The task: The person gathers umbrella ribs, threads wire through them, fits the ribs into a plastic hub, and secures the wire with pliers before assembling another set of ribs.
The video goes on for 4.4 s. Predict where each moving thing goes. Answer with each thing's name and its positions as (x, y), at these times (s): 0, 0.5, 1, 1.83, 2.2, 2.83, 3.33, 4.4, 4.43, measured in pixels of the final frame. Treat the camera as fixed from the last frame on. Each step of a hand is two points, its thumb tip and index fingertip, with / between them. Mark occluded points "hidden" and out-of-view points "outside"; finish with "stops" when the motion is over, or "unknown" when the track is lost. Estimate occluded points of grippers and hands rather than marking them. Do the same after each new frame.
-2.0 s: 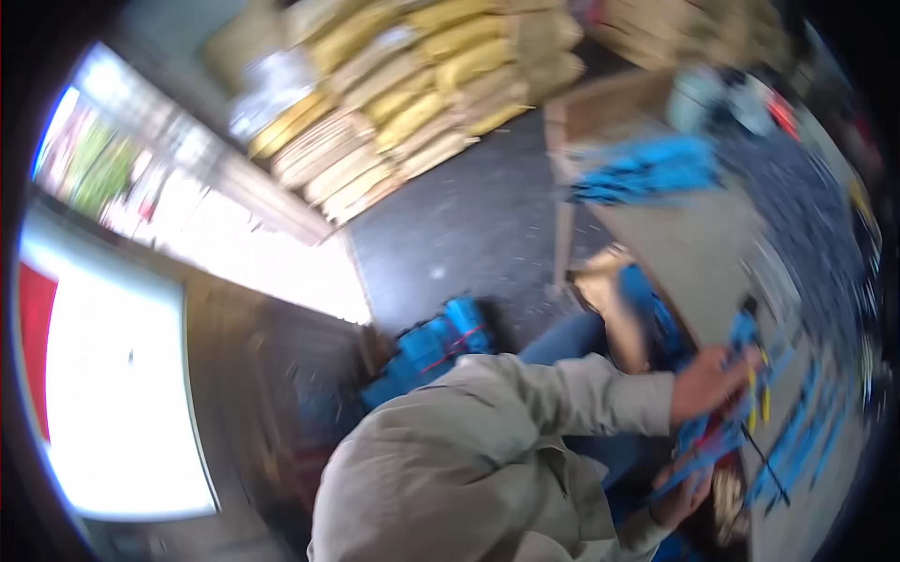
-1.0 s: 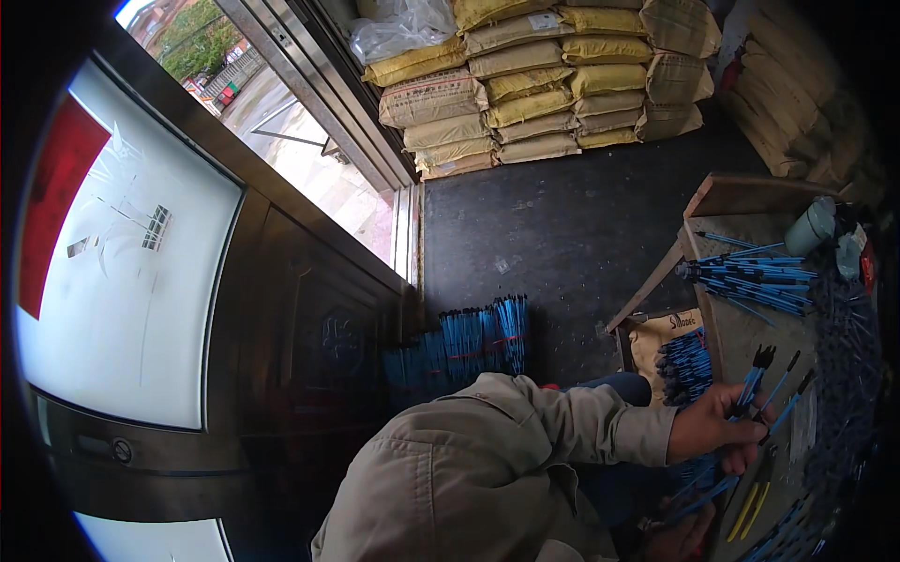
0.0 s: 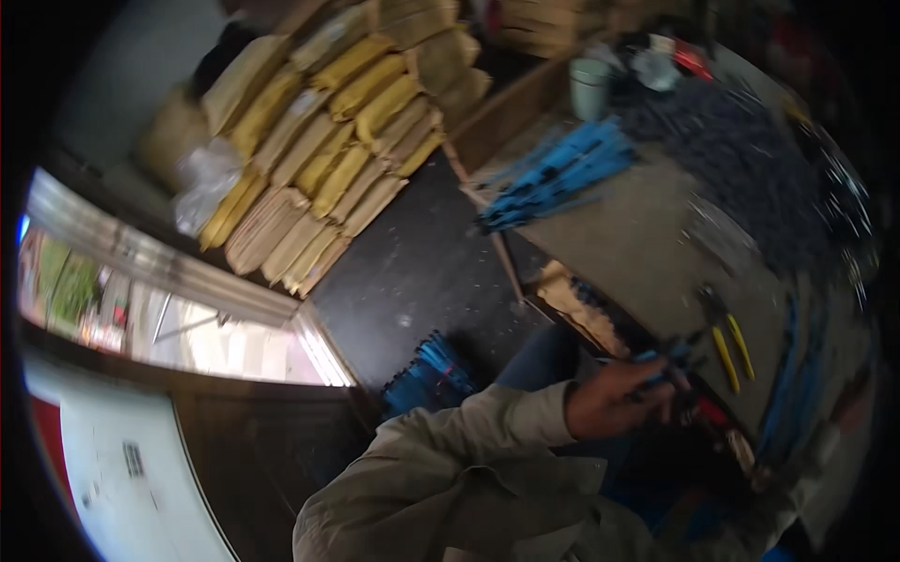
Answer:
bundle of blue umbrella ribs: (658, 382) (622, 341) (639, 365) (630, 414) (625, 425) (655, 387) (649, 413) (654, 374) (654, 378)
blue folding umbrella rib: hidden (781, 401) (660, 360) hidden hidden hidden hidden hidden hidden
blue folding umbrella rib: hidden (819, 402) (819, 402) (812, 353) (867, 382) (701, 407) hidden hidden hidden
blue folding umbrella rib: hidden (810, 397) (810, 397) (810, 397) (810, 397) (810, 397) (799, 378) (723, 431) (709, 421)
left hand: (659, 391)/(680, 384) (641, 323)/(651, 326) (644, 329)/(655, 323) (644, 396)/(656, 399) (649, 403)/(656, 411) (681, 366)/(696, 361) (666, 408)/(676, 387) (677, 348)/(685, 350) (682, 352)/(691, 353)
right hand: (856, 363)/(865, 359) (738, 470)/(736, 469) (647, 443)/(660, 435) (812, 370)/(817, 371) (856, 397)/(855, 395) (664, 451)/(667, 441) (798, 403)/(799, 407) (670, 484)/(668, 484) (660, 478)/(657, 479)

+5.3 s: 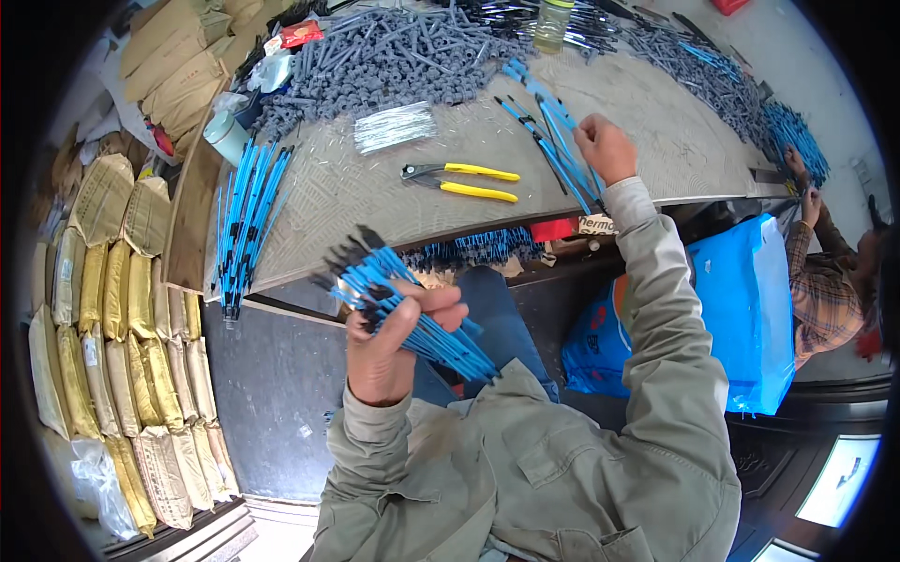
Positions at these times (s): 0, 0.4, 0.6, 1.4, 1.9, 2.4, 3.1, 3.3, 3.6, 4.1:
bundle of blue umbrella ribs: (408, 312) (402, 301) (392, 283) (375, 298) (443, 299) (446, 295) (398, 300) (391, 293) (381, 403) (377, 263)
blue folding umbrella rib: (560, 129) (569, 117) (492, 205) (413, 289) hidden hidden hidden hidden hidden hidden
left hand: (403, 309)/(411, 291) (393, 272)/(401, 267) (377, 245)/(392, 238) (389, 286)/(384, 268) (477, 318)/(478, 300) (477, 316)/(474, 293) (440, 325)/(454, 289) (407, 271)/(424, 247) (382, 412)/(424, 392) (408, 286)/(420, 267)
right hand: (573, 131)/(583, 133) (594, 155)/(587, 163) (531, 259)/(528, 269) (535, 266)/(523, 263) (452, 304)/(450, 285) (456, 288)/(464, 284) (468, 318)/(400, 338) (481, 344)/(397, 373) (485, 330)/(398, 313) (453, 193)/(447, 154)

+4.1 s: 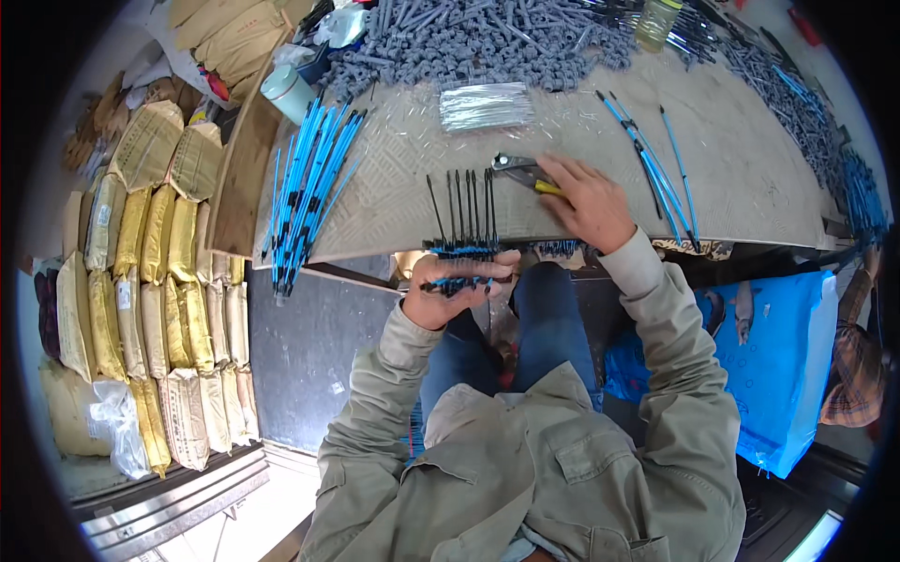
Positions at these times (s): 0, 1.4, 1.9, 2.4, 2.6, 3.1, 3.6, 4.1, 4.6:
bundle of blue umbrella ribs: (461, 260) (463, 228) (464, 225) (465, 223) (463, 224) stops
yellow-handled pliers: (541, 177) (598, 160) stops
thin silver wire: hidden hidden (493, 213) (491, 209) (487, 210) (479, 213) (472, 207) (472, 209) (462, 205)
left hand: (493, 293)/(508, 272) (488, 249)/(494, 227) (483, 252)/(491, 228) (484, 246)/(491, 219) (483, 249)/(488, 221) (476, 247)/(479, 224) (481, 250)/(483, 225) stops
right hand: (550, 192)/(550, 148) (490, 211)/(480, 194) (527, 211)/(521, 198) (522, 217)/(514, 199) (526, 217)/(515, 196) (517, 218)/(505, 197) (508, 220)/(494, 200) (510, 221)/(503, 201) (510, 218)/(488, 190)

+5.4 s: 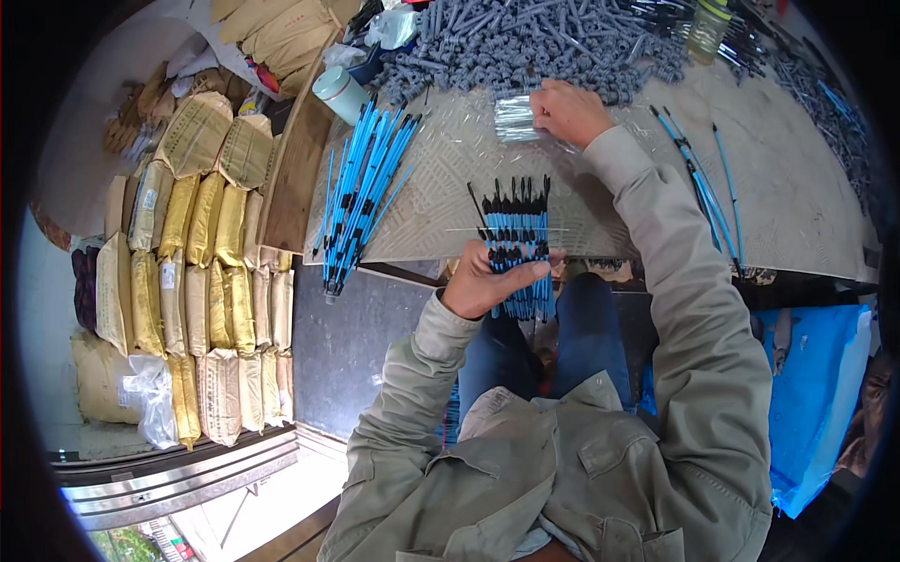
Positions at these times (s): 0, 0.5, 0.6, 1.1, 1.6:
thin silver wire: hidden (548, 138) (556, 176) (542, 195) (547, 196)
right hand: (540, 114)/(541, 111) (567, 142)/(571, 144) (580, 193)/(577, 189) (582, 207)/(567, 191) (577, 209)/(569, 192)

